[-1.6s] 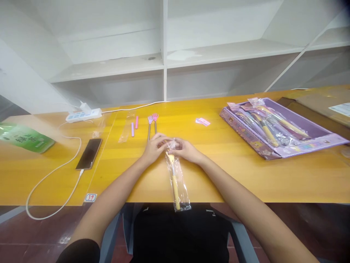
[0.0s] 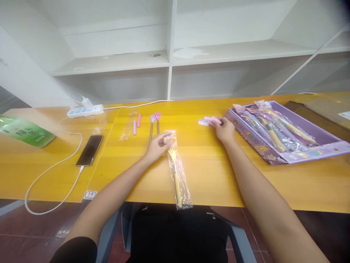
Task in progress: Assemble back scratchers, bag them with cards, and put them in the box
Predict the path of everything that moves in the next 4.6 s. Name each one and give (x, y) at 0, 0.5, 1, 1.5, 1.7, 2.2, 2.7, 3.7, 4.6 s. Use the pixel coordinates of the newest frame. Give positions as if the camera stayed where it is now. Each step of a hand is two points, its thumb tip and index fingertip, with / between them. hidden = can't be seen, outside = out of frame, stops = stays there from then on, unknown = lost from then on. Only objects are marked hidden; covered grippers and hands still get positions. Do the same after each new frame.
small pink label card: (209, 120) (189, 128) (179, 132) (176, 139) (175, 141) stops
left hand: (173, 144)/(172, 134) (160, 133)/(173, 136) (159, 132)/(174, 135) (160, 133)/(175, 136) (160, 134)/(174, 136) (160, 134)/(174, 135) (158, 133)/(172, 132) (173, 141)/(172, 135) (169, 142)/(168, 143)
right hand: (212, 120)/(214, 121) (189, 125)/(195, 125) (181, 131)/(183, 129) (178, 136)/(177, 136) (178, 138)/(175, 138) (178, 139)/(174, 138) (179, 141)/(172, 136) (176, 139)/(174, 139) (179, 140)/(177, 148)

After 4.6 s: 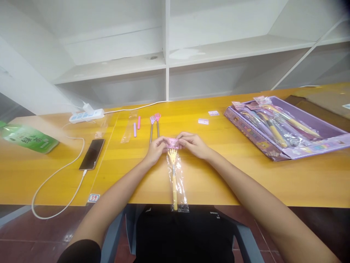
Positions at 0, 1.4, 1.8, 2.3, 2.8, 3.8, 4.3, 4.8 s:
yellow back scratcher in clear bag: (175, 178) (172, 165) (170, 152) (174, 147) (213, 133) (270, 126) stops
small pink label card: (172, 142) (164, 134) (170, 126) (182, 122) (231, 113) hidden hidden hidden
left hand: (169, 143)/(168, 144) (161, 135)/(155, 136) (168, 138)/(167, 137) (174, 145)/(170, 148) (177, 148)/(181, 151) (178, 151)/(180, 155) (159, 138)/(161, 135) (143, 131)/(144, 126)
right hand: (179, 141)/(177, 148) (173, 156)/(177, 157) (172, 145)/(173, 146) (172, 148)/(174, 149) (213, 135)/(208, 136) (245, 112)/(241, 110) (214, 121)/(211, 120) (196, 129)/(192, 130)

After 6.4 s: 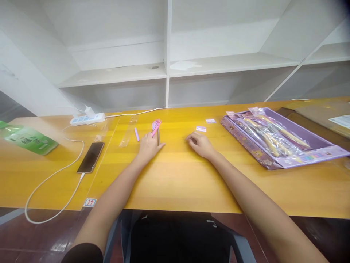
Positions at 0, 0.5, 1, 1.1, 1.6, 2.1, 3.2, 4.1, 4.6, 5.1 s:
pink telescopic back scratcher: (159, 131) (172, 138) (180, 145) (183, 136) (185, 141) (183, 144) (181, 148) (185, 144) (183, 147) (184, 148)
pink handle grip: (155, 131) (167, 141) (158, 134) (159, 134) (163, 141) (164, 144) (167, 149) (169, 144) (172, 146) (173, 148)
left hand: (161, 142)/(156, 140) (166, 152)/(170, 144) (161, 142)/(162, 147) (157, 140)/(163, 138) (162, 143)/(159, 147) (164, 145)/(159, 149) (168, 151)/(166, 149) (164, 145)/(166, 144) (168, 148)/(170, 145) (169, 149)/(170, 146)
right hand: (190, 140)/(187, 141) (188, 142)/(184, 130) (185, 143)/(181, 144) (189, 141)/(185, 138) (189, 143)/(195, 148) (187, 145)/(192, 149) (183, 149)/(183, 149) (188, 146)/(187, 148) (185, 148)/(185, 150) (185, 149)/(184, 152)

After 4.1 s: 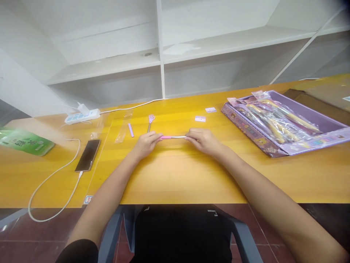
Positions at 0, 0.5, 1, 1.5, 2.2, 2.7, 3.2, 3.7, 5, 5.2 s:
pink telescopic back scratcher: (182, 137) (180, 140) (181, 141) (175, 142) (184, 151) (184, 147) (168, 153) (171, 157) (170, 162) (176, 149)
pink handle grip: (165, 137) (168, 140) (170, 141) (169, 142) (126, 154) (130, 150) (159, 154) hidden hidden hidden
left hand: (161, 139)/(163, 137) (165, 142)/(167, 139) (166, 143)/(168, 139) (173, 144)/(169, 143) (124, 153)/(122, 156) (130, 151)/(125, 155) (161, 156)/(154, 157) (162, 160)/(156, 160) (161, 164)/(160, 164) (135, 156)/(135, 157)
right hand: (186, 139)/(185, 140) (183, 141)/(183, 143) (183, 142)/(182, 144) (178, 143)/(180, 144) (249, 148)/(241, 150) (241, 146)/(241, 147) (181, 156)/(180, 156) (183, 158)/(183, 159) (177, 163)/(179, 164) (225, 151)/(215, 148)

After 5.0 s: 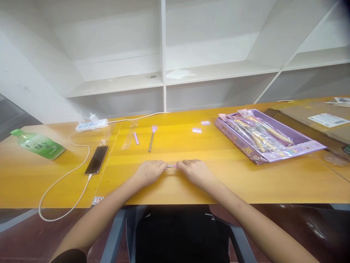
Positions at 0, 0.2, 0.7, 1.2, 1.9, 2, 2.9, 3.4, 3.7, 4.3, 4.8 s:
pink telescopic back scratcher: (172, 167) (178, 156) (192, 161) (190, 164) (177, 165) (175, 166) (193, 169) (192, 171) (174, 166) (174, 156) (181, 143)
left hand: (164, 169)/(163, 169) (141, 160)/(141, 162) (132, 162)/(131, 164) (127, 167)/(129, 167) (170, 168)/(166, 167) (169, 169)/(164, 169) (121, 170)/(120, 171) (122, 172)/(122, 172) (163, 168)/(160, 166) (169, 159)/(166, 158) (175, 153)/(175, 146)
right hand: (178, 167)/(180, 169) (220, 157)/(211, 155) (263, 165)/(250, 161) (258, 167)/(247, 163) (186, 164)/(186, 166) (185, 165)/(185, 168) (274, 173)/(259, 169) (271, 173)/(260, 169) (193, 165)/(189, 166) (184, 156)/(182, 156) (187, 142)/(187, 133)

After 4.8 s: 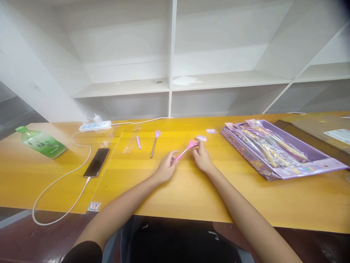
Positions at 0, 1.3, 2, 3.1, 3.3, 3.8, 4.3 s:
pink telescopic back scratcher: (185, 151) (185, 155) (193, 154) (182, 154) (181, 161) (180, 165) (179, 166)
pink handle grip: (176, 159) (179, 166) (194, 170) (192, 170) (199, 182) (203, 183) hidden
clear plastic bag: (132, 141) (125, 140) (181, 142) (160, 144) (157, 143) (159, 142) (159, 142)
left hand: (178, 161)/(179, 154) (127, 144)/(127, 143) (181, 169)/(183, 168) (172, 153)/(170, 151) (170, 151)/(166, 150) stops
right hand: (191, 150)/(191, 141) (185, 148)/(185, 153) (183, 151)/(188, 151) (183, 157)/(179, 152) (180, 162)/(180, 160) (180, 169)/(181, 163) (179, 170)/(179, 166)

